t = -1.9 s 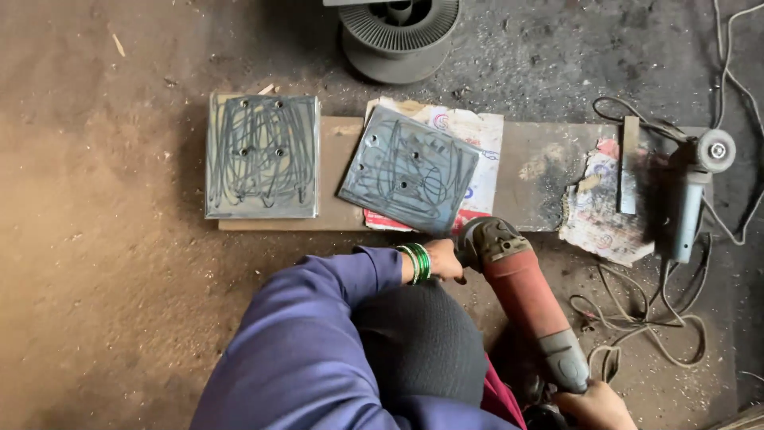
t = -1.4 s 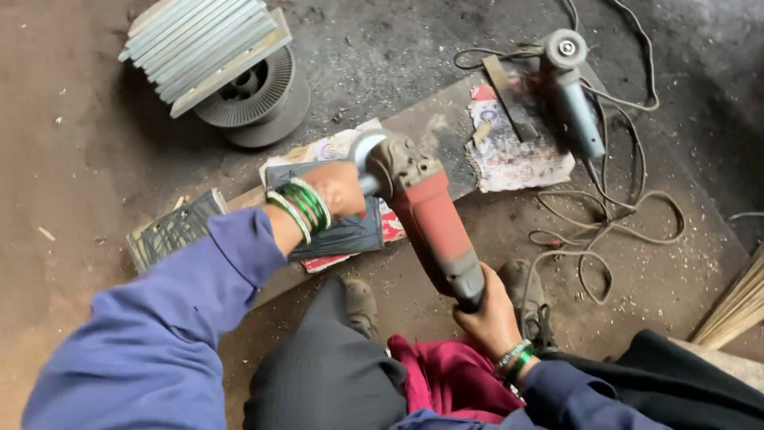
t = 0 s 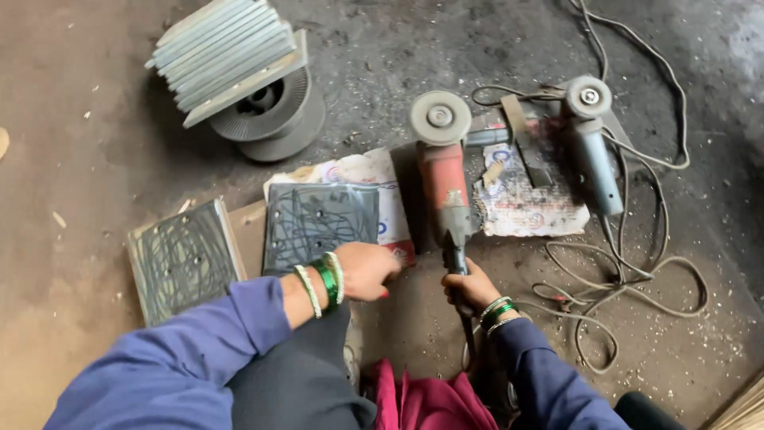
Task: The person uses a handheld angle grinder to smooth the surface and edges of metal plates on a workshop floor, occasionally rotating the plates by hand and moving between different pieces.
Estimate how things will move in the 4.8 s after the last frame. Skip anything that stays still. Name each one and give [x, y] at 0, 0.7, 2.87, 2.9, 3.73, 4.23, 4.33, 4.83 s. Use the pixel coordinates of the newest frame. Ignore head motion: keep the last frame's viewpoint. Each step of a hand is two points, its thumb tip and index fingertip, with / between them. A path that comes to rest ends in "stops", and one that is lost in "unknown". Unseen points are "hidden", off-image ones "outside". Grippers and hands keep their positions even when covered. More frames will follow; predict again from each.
large red angle grinder: [444, 179] [437, 173] [442, 179] [442, 185] [416, 171] stops
square steel plate with four holes: [321, 229] [305, 219] [306, 213] [299, 216] [304, 247] [286, 250] [283, 250] [267, 253]
left hand: [381, 293]/[387, 278] [251, 212]/[241, 197] [293, 185]/[272, 173] [293, 185]/[272, 173] [232, 249]/[228, 245] unknown
right hand: [445, 280]/[448, 267] [430, 275]/[437, 266] [443, 289]/[463, 277] [446, 289]/[466, 278] [407, 267]/[429, 227] [278, 284]/[279, 276] unknown

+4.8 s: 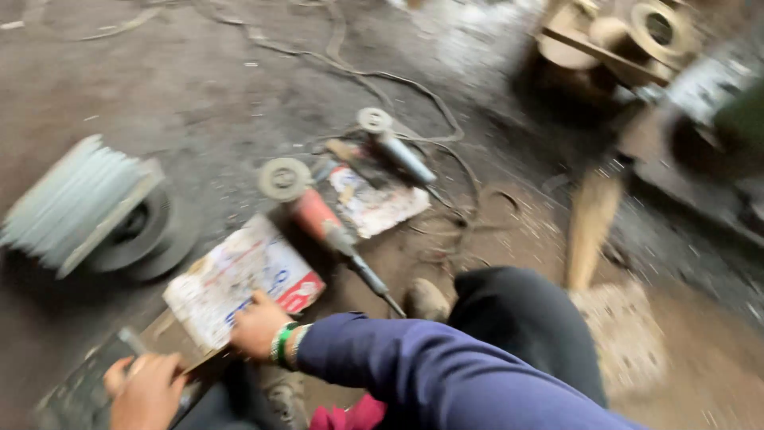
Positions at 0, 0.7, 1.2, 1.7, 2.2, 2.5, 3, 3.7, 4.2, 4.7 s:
large red angle grinder: [315, 216] [315, 216] [315, 216] [315, 216] [315, 216] [315, 216] [315, 216] [315, 216] [295, 227] [275, 231]
square steel plate with four holes: [201, 373] [129, 316] [165, 325] [178, 322] [183, 319] [183, 310] [191, 310] stops
left hand: [188, 377]/[182, 368] [76, 360]/[84, 358] [167, 377]/[169, 375] [178, 411]/[128, 392] [193, 394]/[161, 367] [173, 384]/[158, 353] [187, 388]/[148, 383] [178, 344]/[157, 333] [210, 289]/[200, 268] [237, 156]/[223, 165]
right hand: [244, 344]/[251, 342] [148, 293]/[150, 293] [221, 317]/[208, 319] [279, 340]/[267, 329] [246, 328]/[228, 317] [241, 315]/[221, 306] [247, 315]/[228, 307] [312, 247]/[318, 233] [332, 282]/[333, 279] [330, 272]/[335, 251]

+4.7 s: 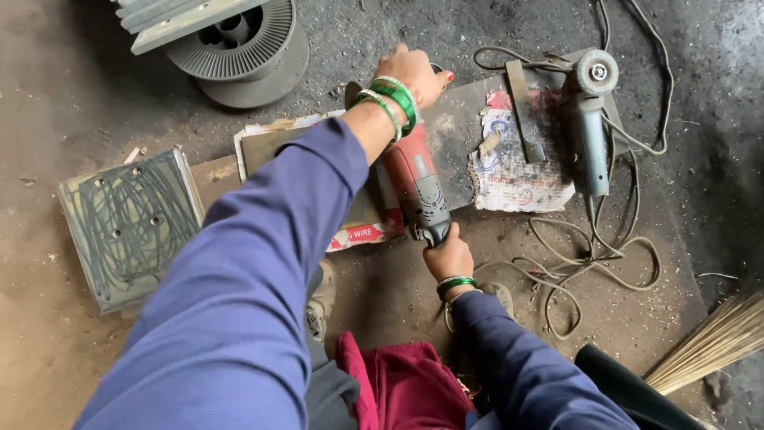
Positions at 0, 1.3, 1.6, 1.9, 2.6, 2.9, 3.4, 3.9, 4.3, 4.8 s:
large red angle grinder: [412, 165] [341, 207] [332, 258] [359, 282] [360, 279] [369, 280] [361, 249] [363, 274] [361, 234] [364, 258]
left hand: [452, 68]/[426, 60] [300, 196]/[284, 173] [294, 234]/[288, 220] [325, 245]/[324, 236] [326, 251]/[327, 242] [329, 252]/[332, 246] [342, 226]/[343, 221] [345, 246]/[346, 240] [349, 212]/[352, 207] [350, 231]/[353, 226]
right hand: [427, 247]/[446, 229] [375, 280]/[379, 273] [392, 323]/[403, 306] [425, 351]/[442, 343] [438, 355]/[455, 356] [448, 364]/[459, 364] [423, 331]/[435, 331] [421, 361]/[435, 361] [411, 319]/[423, 320] [419, 348]/[430, 346]

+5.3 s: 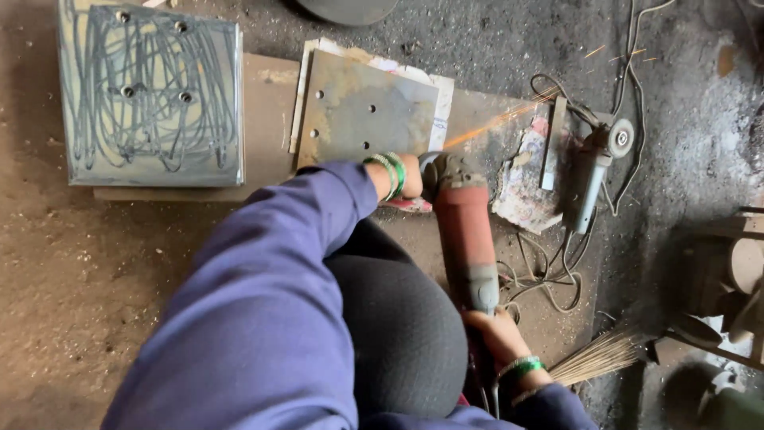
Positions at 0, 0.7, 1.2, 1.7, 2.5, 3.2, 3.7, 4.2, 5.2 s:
large red angle grinder: [464, 227] [469, 222] [465, 239] [475, 150] [471, 172] [469, 154] [455, 141] [485, 135] [410, 93]
right hand: [468, 315]/[467, 315] [471, 305]/[472, 304] [474, 326]/[474, 320] [475, 239]/[477, 242] [474, 252]/[477, 254] [477, 241]/[481, 244] [491, 224]/[501, 230] [517, 216]/[524, 217] [463, 178]/[474, 184]

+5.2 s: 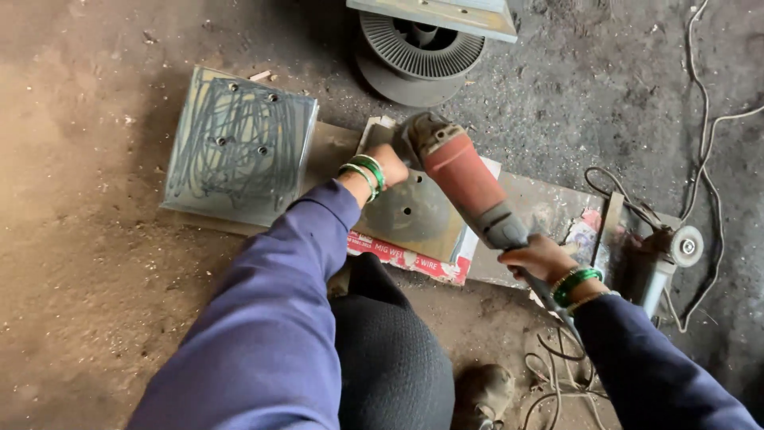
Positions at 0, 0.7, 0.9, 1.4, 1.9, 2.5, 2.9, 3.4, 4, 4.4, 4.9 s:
large red angle grinder: [464, 177] [456, 165] [489, 181] [451, 161] [450, 162] [434, 155] [488, 210] [476, 203] [471, 191] [473, 192] [457, 155]
left hand: [403, 176]/[398, 180] [392, 167]/[385, 173] [418, 176]/[411, 181] [388, 168]/[381, 172] [386, 166]/[379, 172] [366, 160]/[362, 161] [421, 191]/[417, 190] [414, 183]/[410, 181] [406, 170]/[402, 167] [412, 170]/[408, 166] [399, 137]/[394, 132]
right hand: [505, 259]/[516, 267] [499, 251]/[508, 258] [527, 266]/[534, 274] [497, 246]/[506, 254] [494, 247]/[502, 255] [476, 239]/[484, 245] [515, 296]/[519, 302] [499, 291]/[502, 296] [482, 276]/[488, 280] [491, 276]/[496, 282] [477, 240]/[480, 241]

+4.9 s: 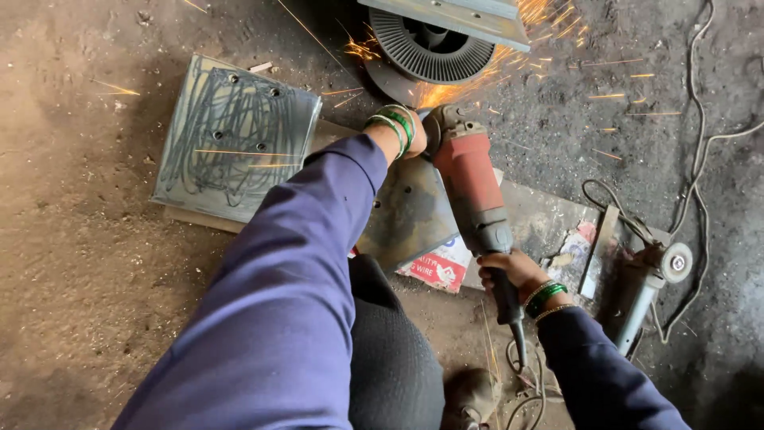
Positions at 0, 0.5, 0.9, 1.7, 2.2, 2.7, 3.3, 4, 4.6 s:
large red angle grinder: [469, 176] [473, 185] [484, 208] [476, 168] [402, 202] [493, 167] [423, 191] [397, 197] [402, 190]
left hand: [411, 153]/[406, 146] [410, 164]/[406, 156] [415, 187]/[410, 180] [399, 174]/[392, 174] [339, 222]/[327, 220] [417, 175]/[407, 178] [352, 209]/[345, 214] [334, 223]/[325, 222] [329, 214]/[326, 216]
right hand: [483, 264]/[486, 264] [487, 273]/[489, 279] [508, 292]/[519, 298] [527, 243]/[541, 252] [476, 261]/[490, 263] [542, 245]/[555, 251] [489, 257]/[503, 261] [476, 254]/[492, 255] [476, 253]/[498, 260]

